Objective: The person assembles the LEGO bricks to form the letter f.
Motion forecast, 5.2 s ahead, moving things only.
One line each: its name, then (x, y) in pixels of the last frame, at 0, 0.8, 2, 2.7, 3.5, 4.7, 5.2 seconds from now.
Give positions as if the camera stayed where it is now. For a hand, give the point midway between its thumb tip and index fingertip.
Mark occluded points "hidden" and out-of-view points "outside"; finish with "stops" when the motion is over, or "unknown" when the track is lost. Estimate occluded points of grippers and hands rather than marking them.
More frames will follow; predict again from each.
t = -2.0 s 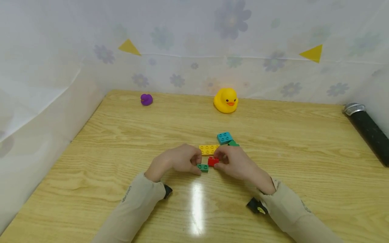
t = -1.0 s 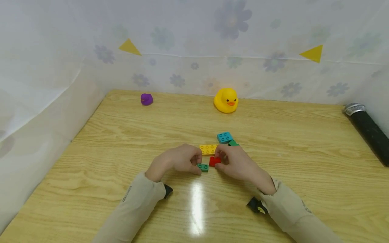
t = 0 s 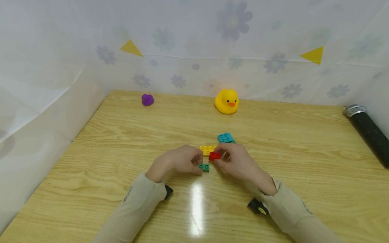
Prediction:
red LEGO brick: (215, 156) (212, 154) (210, 159) (208, 161) stops
right hand: (216, 158) (213, 157) (212, 161) (211, 163) stops

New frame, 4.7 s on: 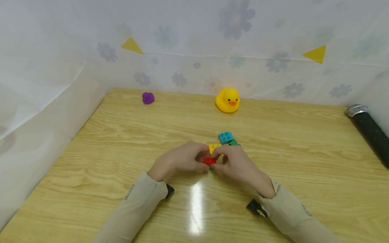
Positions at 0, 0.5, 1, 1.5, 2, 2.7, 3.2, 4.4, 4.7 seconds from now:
right hand: (212, 164) (213, 164) (212, 165) (213, 166) (213, 166) (213, 169) stops

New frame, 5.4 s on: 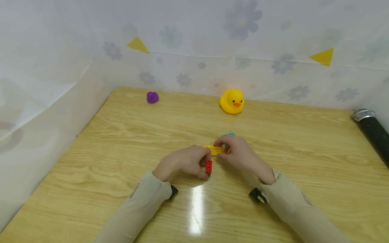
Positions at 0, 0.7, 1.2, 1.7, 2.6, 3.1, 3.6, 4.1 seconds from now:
long yellow LEGO brick: (215, 150) (217, 153) (219, 154) (224, 150) (220, 154) (218, 160) stops
right hand: (218, 152) (216, 155) (219, 158) (223, 151) (219, 157) (217, 162) stops

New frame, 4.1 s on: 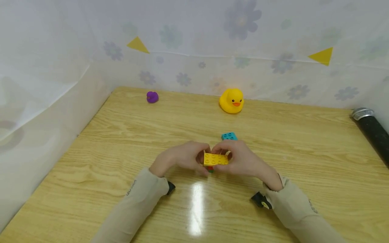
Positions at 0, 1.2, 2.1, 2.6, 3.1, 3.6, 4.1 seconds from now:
right hand: (215, 162) (215, 162) (216, 162) (217, 161) (217, 161) (224, 152) (235, 139)

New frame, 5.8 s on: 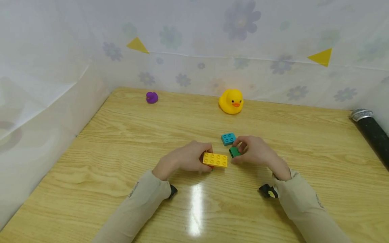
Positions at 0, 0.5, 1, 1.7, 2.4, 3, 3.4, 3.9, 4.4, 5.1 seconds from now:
small green LEGO brick: (235, 152) (231, 150) (229, 151) (229, 152) (229, 149) (227, 150) (228, 146) (223, 148) (216, 154) (214, 155)
right hand: (234, 154) (233, 152) (231, 155) (230, 155) (232, 152) (230, 153) (231, 149) (224, 152) (219, 157) (215, 156)

